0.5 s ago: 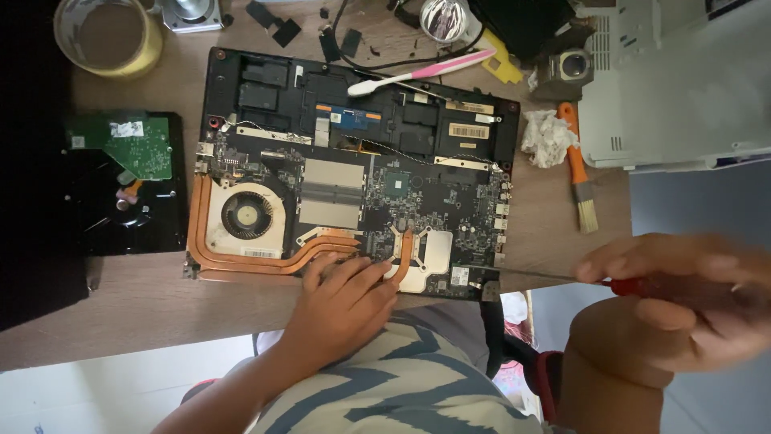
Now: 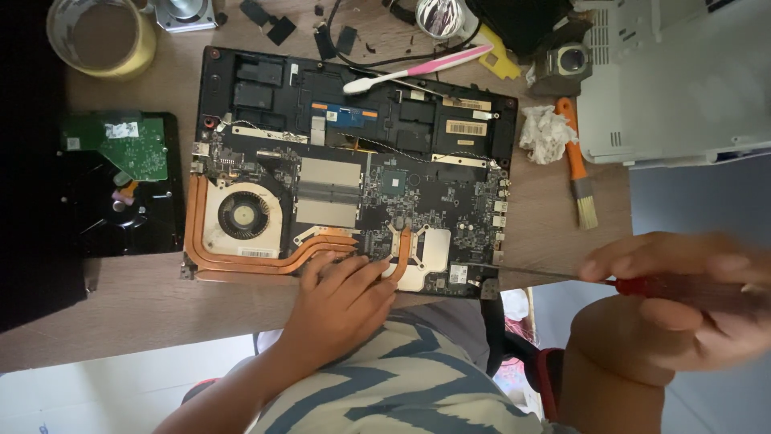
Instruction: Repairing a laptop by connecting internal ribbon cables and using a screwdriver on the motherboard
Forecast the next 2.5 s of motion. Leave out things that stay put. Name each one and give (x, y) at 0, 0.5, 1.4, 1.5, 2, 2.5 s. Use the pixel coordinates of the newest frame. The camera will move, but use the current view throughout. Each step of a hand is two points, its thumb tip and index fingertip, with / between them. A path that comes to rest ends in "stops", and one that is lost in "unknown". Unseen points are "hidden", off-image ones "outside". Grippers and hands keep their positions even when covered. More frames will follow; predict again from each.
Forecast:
red-handled screwdriver: (626, 286) (628, 286) (581, 317) (575, 340) (585, 196) (603, 259)
left hand: (389, 292)/(391, 285) (391, 293)/(390, 287) (413, 304)/(414, 295) (433, 308)/(438, 289) (525, 253)/(532, 251) (520, 275)/(529, 277)
right hand: (668, 309)/(723, 268) (666, 310)/(703, 264) (601, 351)/(682, 355) (599, 390)/(644, 384) (608, 214)/(570, 223) (647, 263)/(699, 227)

